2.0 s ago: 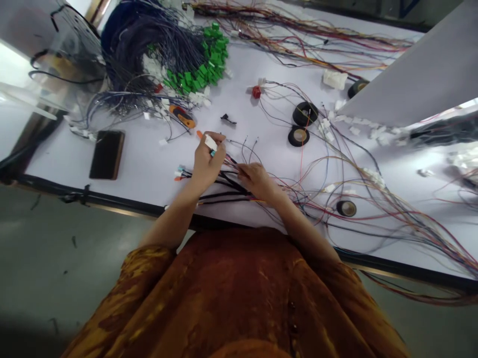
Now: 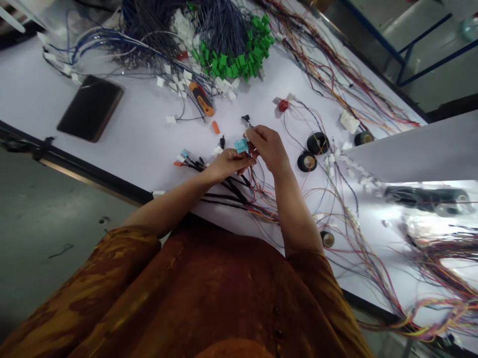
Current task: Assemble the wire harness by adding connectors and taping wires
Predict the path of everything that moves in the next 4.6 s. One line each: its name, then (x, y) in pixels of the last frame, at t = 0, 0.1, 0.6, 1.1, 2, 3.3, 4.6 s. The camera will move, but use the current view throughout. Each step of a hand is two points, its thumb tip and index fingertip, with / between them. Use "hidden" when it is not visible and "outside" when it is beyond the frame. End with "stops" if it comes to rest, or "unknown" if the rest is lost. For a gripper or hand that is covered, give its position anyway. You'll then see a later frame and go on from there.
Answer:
wire harness with light blue connector: (248, 159) (248, 159) (244, 163) (240, 171) (246, 165) (243, 165) (233, 173)
left hand: (258, 162)/(247, 170) (256, 162)/(244, 171) (254, 164)/(244, 169) (249, 164)/(244, 171) (252, 162)/(244, 169) (252, 163)/(241, 172) (240, 169)/(234, 166)
right hand: (246, 129)/(247, 139) (249, 132)/(249, 140) (248, 156)/(245, 161) (312, 111)/(306, 111) (254, 150)/(253, 153) (245, 168)/(243, 165) (319, 162)/(325, 161)

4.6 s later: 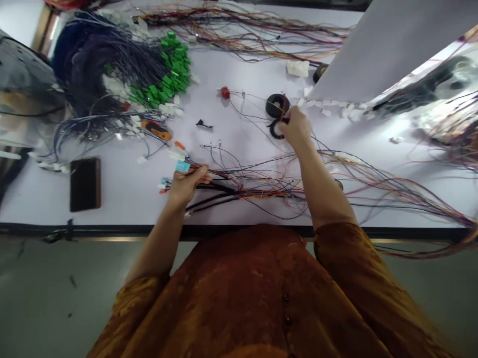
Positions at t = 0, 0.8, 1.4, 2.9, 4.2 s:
wire harness with light blue connector: (205, 174) (205, 169) (216, 176) (223, 165) (225, 170)
black tape roll: (279, 128) (224, 160) (217, 169) (222, 184) (231, 192)
right hand: (285, 122)/(291, 117) (225, 148)/(223, 149) (218, 168)/(219, 165) (221, 194)/(224, 172) (228, 193)/(230, 179)

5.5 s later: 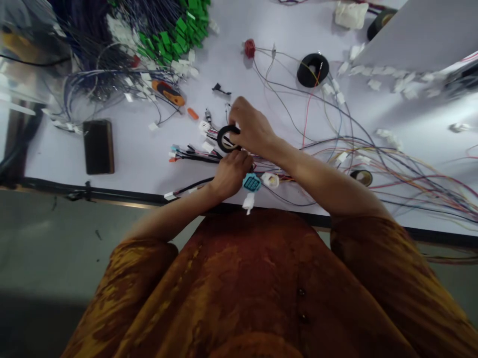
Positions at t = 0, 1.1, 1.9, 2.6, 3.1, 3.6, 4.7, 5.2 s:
black tape roll: (229, 139) hidden (277, 132) stops
red connector: (249, 48) (249, 48) (249, 48) (249, 48) (249, 48) (249, 48) (229, 134) (233, 136)
left hand: (247, 163)/(249, 166) (240, 153)/(238, 153) (241, 149)/(234, 150) (237, 146)/(230, 148) (226, 143)/(225, 156) (231, 135)/(231, 139) (218, 123)/(226, 125) (224, 125)/(230, 128)
right hand: (236, 133)/(232, 127) (236, 182)/(235, 186) (282, 170)/(276, 166) (256, 160)/(255, 146) (258, 159)/(253, 158) (253, 106)/(251, 95) (247, 126)/(247, 127) (250, 112)/(257, 114)

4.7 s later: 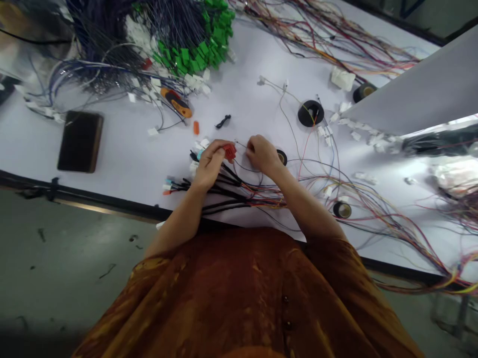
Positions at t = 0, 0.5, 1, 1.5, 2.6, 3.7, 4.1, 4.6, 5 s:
wire harness with light blue connector: (238, 187) (240, 189) (239, 187) (238, 186) (238, 187) (244, 192) (245, 194) stops
red connector: (229, 151) (233, 153) (228, 147) (228, 146) (229, 148) (217, 143) (218, 144) (220, 143) (222, 143)
left hand: (226, 146)/(232, 147) (231, 148)/(235, 150) (227, 143)/(224, 148) (221, 139)/(225, 139) (225, 139)/(228, 143) (211, 138)/(220, 143) (213, 139)/(221, 144) (217, 136)/(220, 143) (218, 136)/(221, 143)
right hand: (249, 149)/(248, 150) (256, 139)/(262, 143) (234, 150)/(240, 151) (243, 150)/(247, 157) (240, 154)/(243, 163) (300, 209)/(297, 213) (274, 206)/(271, 203) (271, 224)/(269, 228) (283, 266)/(272, 271)

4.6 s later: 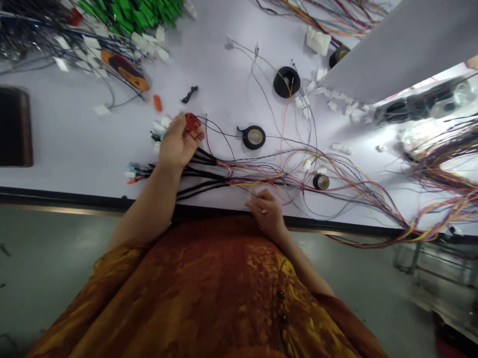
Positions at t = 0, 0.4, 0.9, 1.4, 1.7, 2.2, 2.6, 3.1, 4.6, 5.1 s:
red connector: (192, 122) (192, 122) (193, 121) (194, 123) (195, 125) (198, 127) (200, 129) (201, 130) (191, 122) (194, 122)
left hand: (182, 111)/(187, 118) (183, 110)/(188, 119) (184, 109)/(188, 116) (183, 111)/(191, 116) (186, 112)/(194, 118) (193, 114)/(197, 121) (197, 115)/(201, 125) (198, 116)/(200, 126) (178, 114)/(186, 119) (179, 113)/(186, 120)
right hand: (251, 201)/(251, 205) (259, 237)/(251, 244) (367, 162)/(342, 184) (219, 124)/(219, 125) (213, 126)/(216, 133) (211, 129)/(213, 138) (214, 131)/(216, 138) (212, 130)/(213, 138) (245, 178)/(241, 182) (245, 179)/(241, 181)

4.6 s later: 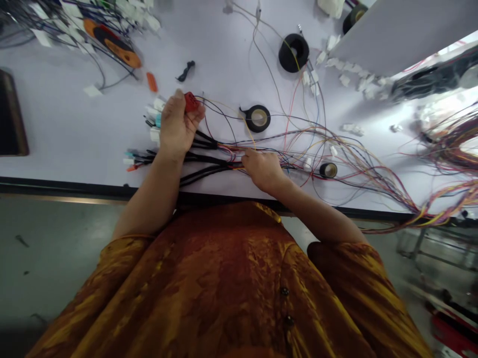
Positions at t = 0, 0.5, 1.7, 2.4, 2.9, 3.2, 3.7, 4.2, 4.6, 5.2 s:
left hand: (177, 94)/(185, 98) (178, 92)/(185, 99) (182, 91)/(186, 99) (177, 90)/(186, 101) (178, 90)/(187, 100) (180, 90)/(187, 101) (182, 87)/(188, 102) (177, 84)/(193, 97) (181, 85)/(196, 99) (189, 84)/(200, 99)
right hand: (251, 163)/(246, 168) (251, 164)/(246, 166) (242, 159)/(241, 163) (244, 161)/(241, 161) (243, 160)/(244, 166) (245, 159)/(241, 159) (233, 156)/(233, 155) (233, 128)/(230, 131) (215, 114)/(213, 121) (215, 112)/(213, 121)

